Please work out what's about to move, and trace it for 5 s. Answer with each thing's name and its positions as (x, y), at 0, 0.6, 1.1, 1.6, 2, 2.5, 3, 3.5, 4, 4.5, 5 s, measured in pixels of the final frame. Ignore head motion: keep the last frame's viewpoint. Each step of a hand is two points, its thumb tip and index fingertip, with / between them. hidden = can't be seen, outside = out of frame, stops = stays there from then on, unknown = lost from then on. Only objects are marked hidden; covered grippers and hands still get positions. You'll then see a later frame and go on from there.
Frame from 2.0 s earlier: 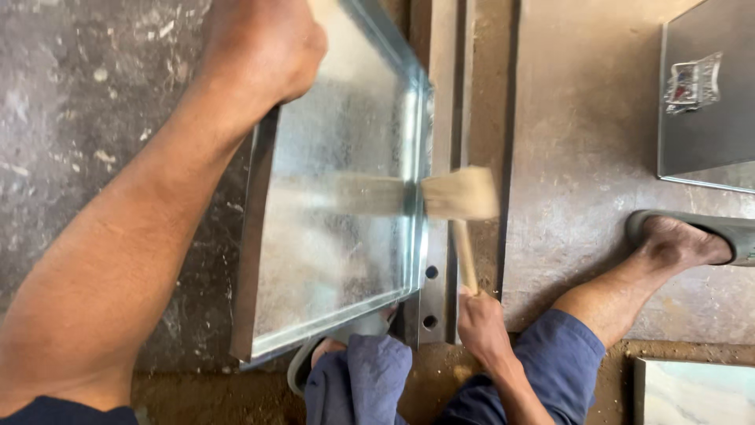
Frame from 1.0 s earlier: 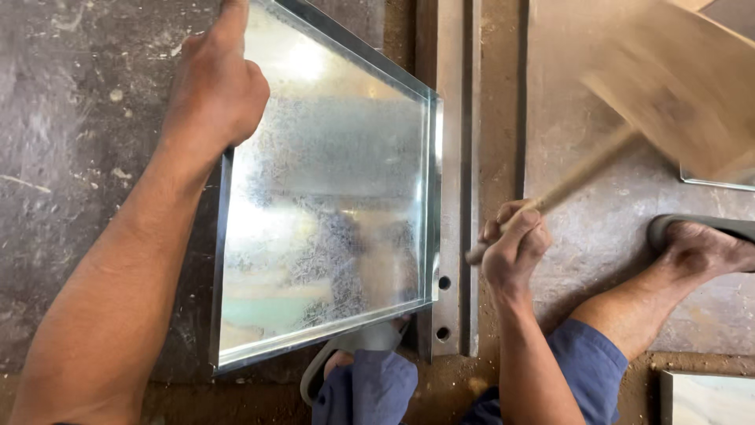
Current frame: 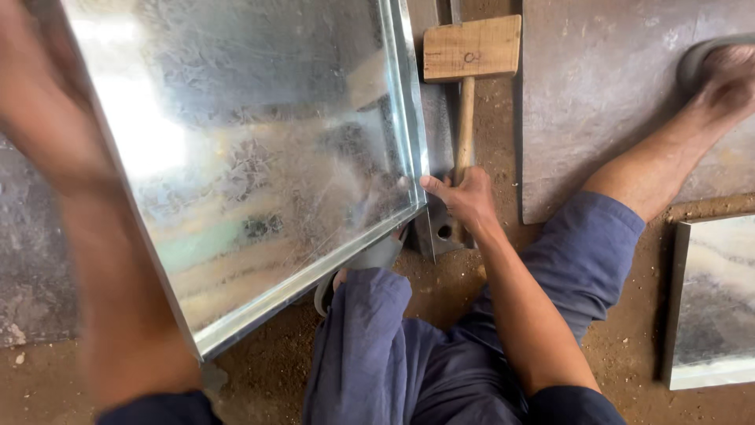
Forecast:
square galvanized metal tray: (260, 136) (269, 94) (259, 93) (251, 96) (239, 89) (243, 109) (242, 108) (238, 106) (239, 90) (238, 95) (249, 101)
wooden mallet: (471, 59) (469, 66) outside (465, 46) (479, 97) (605, 192) (532, 191) (510, 196) (550, 165) (464, 106) (571, 44)
left hand: (123, 77)/(48, 2) (318, 223)/(311, 219) (309, 222)/(304, 223) (305, 221)/(299, 219) (303, 217)/(294, 219) (297, 220)/(277, 220) (298, 221)/(283, 219) (296, 220)/(274, 222) (299, 218)/(294, 222) (300, 221)/(280, 214) (299, 220)/(265, 211)
right hand: (421, 182)/(448, 196) (456, 176)/(461, 204) (519, 158)/(485, 166) (472, 188)/(470, 214) (484, 223)/(474, 245) (486, 262)/(479, 281) (488, 277)/(474, 296) (479, 280)/(466, 300) (501, 260)/(481, 277) (475, 216)/(470, 242) (496, 165)/(474, 194)

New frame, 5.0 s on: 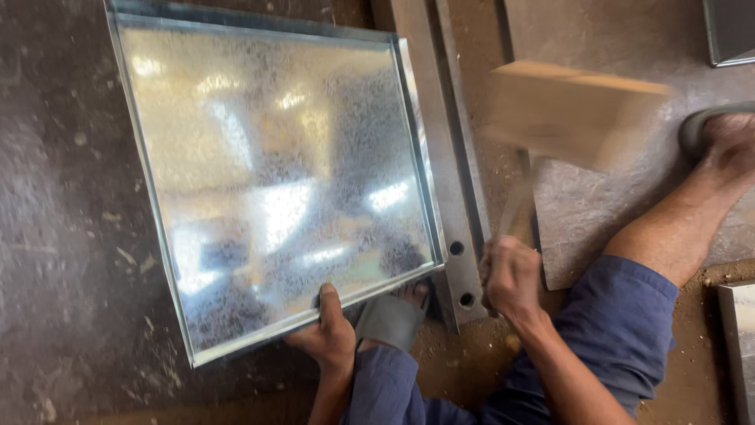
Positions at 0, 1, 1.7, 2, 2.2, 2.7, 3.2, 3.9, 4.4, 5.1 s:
square galvanized metal tray: (283, 183) (292, 189) (296, 191) (296, 191) (296, 191) (283, 187) (278, 181) (295, 180) (325, 177) (322, 179)
wooden mallet: (569, 124) (477, 56) (465, 34) (468, 33) (465, 32) (471, 98) (501, 228) (480, 133) (481, 139) (527, 237)
left hand: (324, 289)/(293, 281) (325, 287)/(308, 286) (325, 289)/(297, 279) (325, 287)/(298, 278) (326, 288)/(301, 281) (324, 289)/(312, 288) (318, 292)/(310, 305) (320, 280)/(310, 273) (356, 299)/(361, 295) (431, 173)/(436, 165)
right hand: (512, 233)/(493, 261) (480, 170)/(474, 206) (472, 141)/(464, 180) (469, 135)/(465, 175) (472, 132)/(466, 170) (480, 201)/(478, 237) (501, 323)/(494, 352) (439, 244)/(448, 249) (433, 244)/(448, 251) (516, 346)/(508, 352)

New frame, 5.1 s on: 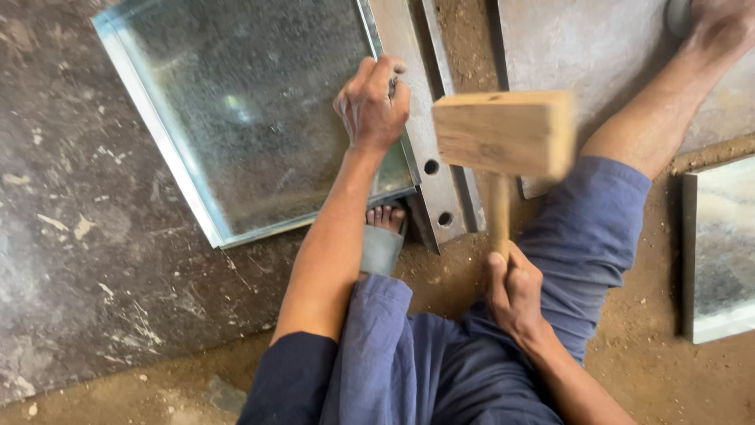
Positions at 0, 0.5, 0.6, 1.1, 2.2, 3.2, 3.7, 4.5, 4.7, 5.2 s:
square galvanized metal tray: (265, 100) (270, 104) (270, 102) (273, 103) (277, 120) (279, 117) (280, 120) (277, 113) stops
wooden mallet: (503, 144) (643, 232) (464, 168) (573, 150) outside outside outside outside outside (570, 44)
left hand: (394, 81)/(399, 69) (390, 82)/(394, 75) (390, 79)/(394, 73) (389, 80)/(394, 76) (395, 67)/(361, 19) (397, 66)/(360, 16) (396, 66)/(361, 15) (362, 59)/(342, 23) (359, 63)/(340, 25) (356, 60)/(339, 23)
right hand: (494, 256)/(486, 263) (507, 279)/(496, 287) (498, 263)/(491, 279) (502, 256)/(482, 269) (461, 103)/(461, 135) (486, 41)/(468, 69) (469, 35)/(459, 64) (482, 90)/(472, 121) (478, 118)/(469, 144) (492, 176)/(480, 193)

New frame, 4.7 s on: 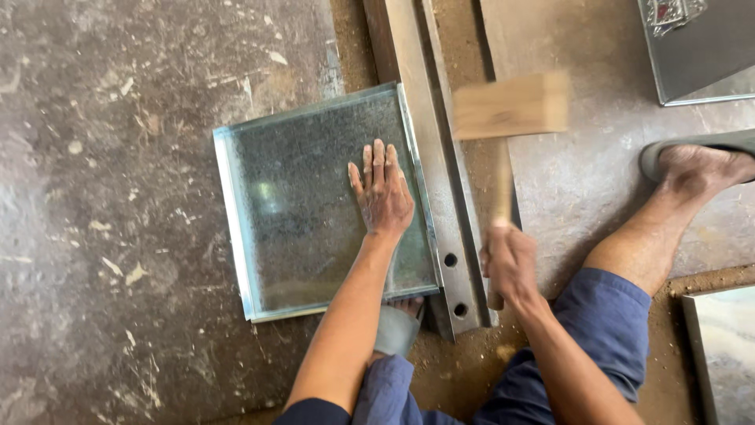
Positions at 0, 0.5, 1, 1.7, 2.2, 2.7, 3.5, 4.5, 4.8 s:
wooden mallet: (510, 114) (566, 181) (547, 215) (575, 264) (578, 245) (504, 217) (566, 151) (578, 97) (550, 89)
right hand: (493, 227)/(486, 248) (506, 277)/(495, 292) (521, 315)/(509, 333) (519, 351)/(501, 372) (536, 336)/(517, 355) (513, 303)/(501, 329) (510, 248)/(496, 266) (497, 191)/(485, 213) (489, 180)/(480, 204)

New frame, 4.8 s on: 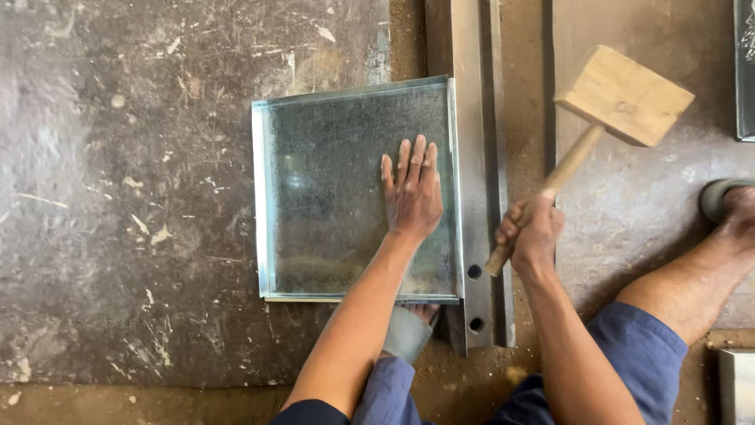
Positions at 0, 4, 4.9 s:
square galvanized metal tray: (357, 192) (363, 172) (307, 182)
wooden mallet: (621, 104) (595, 250) (595, 250)
left hand: (435, 175)/(430, 144) (389, 327)/(388, 306) (456, 283)/(455, 271)
right hand: (531, 192)/(516, 217) (487, 234)/(486, 251) (459, 213)/(468, 239)

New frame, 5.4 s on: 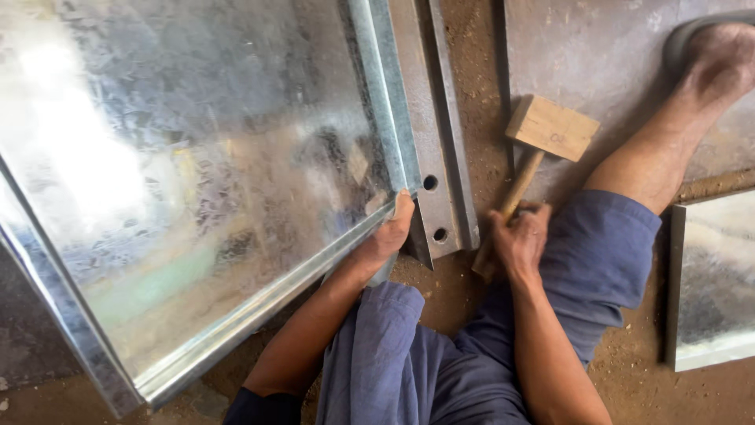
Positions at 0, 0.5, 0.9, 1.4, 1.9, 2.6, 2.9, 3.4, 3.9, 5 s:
square galvanized metal tray: (212, 142) (221, 133) (221, 127) (228, 94) (210, 115) (215, 112) (255, 111) (265, 95) (294, 111) (288, 111)
wooden mallet: (549, 135) (528, 164) (449, 178) (504, 100) (610, 203) (464, 158) (463, 89) (450, 57) (450, 63) outside
left hand: (405, 195)/(403, 197) (402, 192)/(404, 197) (407, 189)/(404, 184) (409, 184)/(407, 178) (407, 184)/(403, 184) (402, 185)/(402, 181) (413, 203)/(410, 200) outside outside outside
right hand: (491, 203)/(512, 210) (485, 254)/(486, 271) (473, 274)/(468, 287) (489, 228)/(477, 249) (485, 271)/(484, 291) (487, 245)/(484, 266) (446, 194)/(458, 219) (413, 162)/(417, 180) (415, 165)/(418, 181) (491, 101)/(471, 129)

